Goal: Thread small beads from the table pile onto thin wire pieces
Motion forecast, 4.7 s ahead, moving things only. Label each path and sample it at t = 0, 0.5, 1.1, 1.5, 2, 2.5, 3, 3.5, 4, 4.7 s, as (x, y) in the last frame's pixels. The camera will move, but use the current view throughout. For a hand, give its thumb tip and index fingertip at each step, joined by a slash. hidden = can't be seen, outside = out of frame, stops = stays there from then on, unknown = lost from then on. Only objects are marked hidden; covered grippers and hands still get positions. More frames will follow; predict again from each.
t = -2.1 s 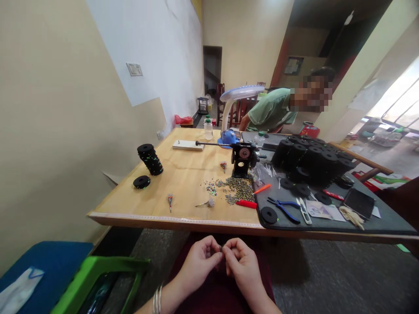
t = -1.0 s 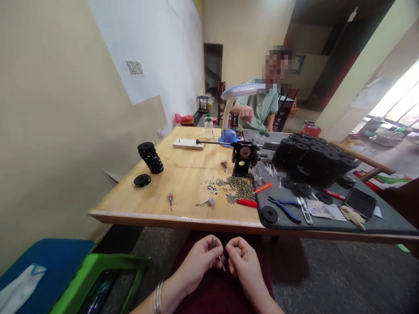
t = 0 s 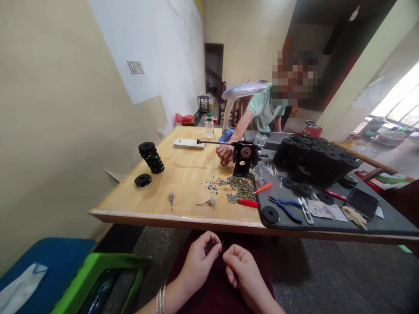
wire piece with dark beads and pale stem: (219, 250) (219, 251) (223, 254) (220, 253) (215, 253) (209, 242) (201, 246) (203, 247) (208, 243) hidden
left hand: (221, 245)/(220, 247) (222, 248)/(222, 252) (225, 250)/(223, 254) (222, 257)/(222, 255) (223, 253)/(225, 258) (217, 240)/(220, 243) (211, 236)/(213, 236) (221, 239)/(218, 246) (220, 239)/(219, 247) (197, 197)/(197, 194)
right hand: (223, 251)/(227, 260) (224, 245)/(227, 255) (229, 242)/(230, 250) (229, 242)/(231, 252) (226, 245)/(229, 252) (226, 263)/(228, 265) (230, 249)/(234, 255) (225, 251)/(227, 259) (217, 242)/(216, 242) (233, 237)/(235, 245)

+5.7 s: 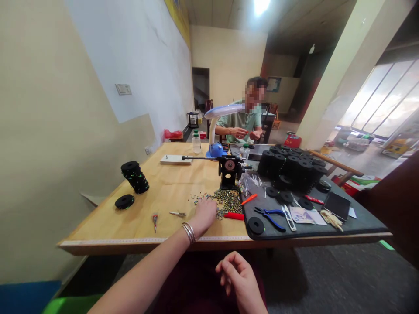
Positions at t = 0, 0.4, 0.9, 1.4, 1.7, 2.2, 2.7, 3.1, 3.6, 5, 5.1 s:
tiny metal bead fitting: hidden (215, 237) (210, 256) (211, 258) (211, 257) (211, 261) (211, 263) (207, 257) (184, 239) (220, 279) (222, 272)
left hand: (213, 207)/(216, 210) (217, 238)/(214, 238) (213, 257)/(208, 258) (214, 258)/(208, 259) (213, 258)/(209, 258) (211, 259)/(210, 261) (210, 264)/(214, 253) (209, 252)/(208, 262) (186, 240)/(183, 249) (203, 251)/(207, 250) (212, 273)/(221, 253)
right hand: (222, 260)/(224, 268) (225, 258)/(225, 268) (211, 266)/(216, 277) (211, 268)/(216, 276) (210, 267)/(216, 275) (212, 262)/(216, 272) (211, 262)/(215, 271) (211, 268)/(211, 279) (220, 261)/(217, 268) (226, 243)/(229, 251) (230, 238)/(232, 245)

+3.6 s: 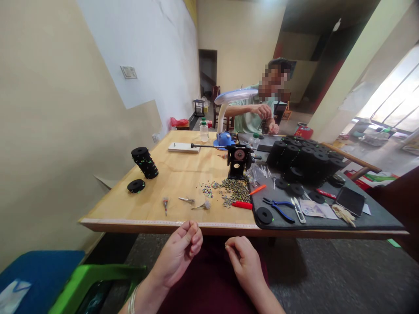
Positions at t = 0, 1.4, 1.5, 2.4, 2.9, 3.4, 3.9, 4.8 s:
wire piece with dark beads and pale stem: (188, 201) (188, 201) (188, 201) (188, 201) (188, 201) (190, 209) (193, 220) (219, 260)
tiny metal bead fitting: (195, 224) (230, 263) (232, 258) hidden hidden hidden hidden hidden
left hand: (198, 226)/(195, 233) (214, 237)/(217, 236) (222, 257)/(231, 239) (226, 253)/(228, 247) (212, 241)/(217, 238) (185, 205)/(195, 196) (200, 211)/(196, 214) (225, 254)/(216, 256)
right hand: (229, 246)/(226, 252) (236, 230)/(238, 238) (241, 226)/(242, 233) (256, 217)/(258, 221) (249, 225)/(250, 231) (240, 237)/(239, 242) (235, 240)/(234, 247) (221, 247)/(224, 254)

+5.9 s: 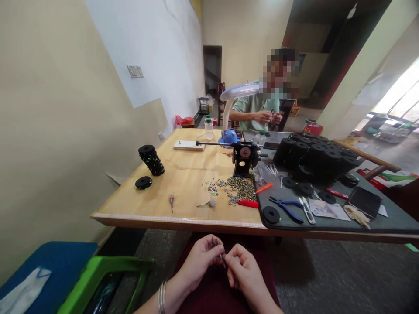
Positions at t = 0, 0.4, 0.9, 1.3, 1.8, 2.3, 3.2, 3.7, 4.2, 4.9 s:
wire piece with dark beads and pale stem: (223, 260) (222, 258) (218, 250) (219, 252) (227, 256) (225, 256) (224, 255) (212, 243) (208, 256) (208, 245)
left hand: (227, 247)/(222, 249) (227, 247)/(222, 249) (224, 248)/(222, 250) (225, 251)/(225, 256) (228, 250)/(225, 253) (228, 258)/(226, 257) (226, 254)/(226, 257) (220, 240)/(222, 242) (222, 244)/(224, 246) (224, 234)/(221, 241)
right hand: (225, 251)/(229, 262) (224, 251)/(229, 262) (224, 248)/(229, 260) (226, 246)/(227, 253) (232, 242)/(234, 252) (232, 241)/(236, 251) (230, 244)/(234, 252) (230, 262)/(233, 265) (232, 248)/(236, 255) (232, 248)/(233, 258)

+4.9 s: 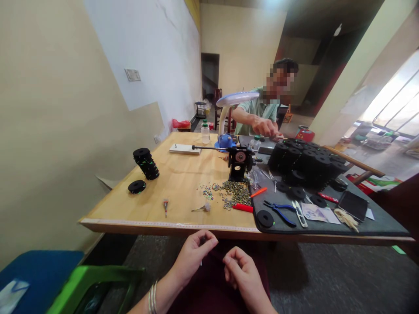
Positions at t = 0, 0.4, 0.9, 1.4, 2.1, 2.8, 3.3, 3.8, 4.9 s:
wire piece with dark beads and pale stem: (202, 250) (205, 243) (217, 238) (188, 211) (188, 198) stops
wire piece with orange beads: (166, 207) (166, 207) (166, 207) (166, 207) (162, 207) (188, 233) (212, 252) (214, 254) (209, 248)
left hand: (218, 239)/(215, 246) (221, 240)/(219, 247) (220, 238)/(220, 246) (189, 213)/(198, 204) (166, 196)/(162, 197) (196, 235)/(191, 238) (219, 258)/(209, 256) (221, 261)/(212, 259) (218, 249)/(213, 251)
right hand: (226, 253)/(227, 263) (233, 242)/(225, 245) (221, 239)/(221, 243) (225, 241)/(229, 250) (224, 246)/(227, 256) (224, 245)/(225, 255) (217, 247)/(221, 256) (217, 248)/(220, 257) (219, 250)/(224, 262)

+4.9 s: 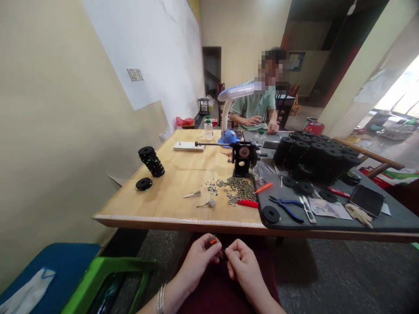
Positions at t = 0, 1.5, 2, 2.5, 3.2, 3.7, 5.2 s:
wire piece with orange beads: (215, 243) (217, 249) (210, 251) (207, 238) (204, 243) (207, 238) (174, 202)
left hand: (223, 244)/(219, 246) (221, 254)/(221, 254) (225, 252)/(225, 257) (216, 239)/(217, 235) (222, 246)/(218, 251) (224, 238)/(219, 246) (204, 202)/(201, 205)
right hand: (225, 246)/(230, 256) (229, 239)/(232, 249) (226, 245)/(228, 251) (226, 261)/(228, 262) (230, 244)/(233, 253) (232, 242)/(228, 246) (233, 243)/(234, 248)

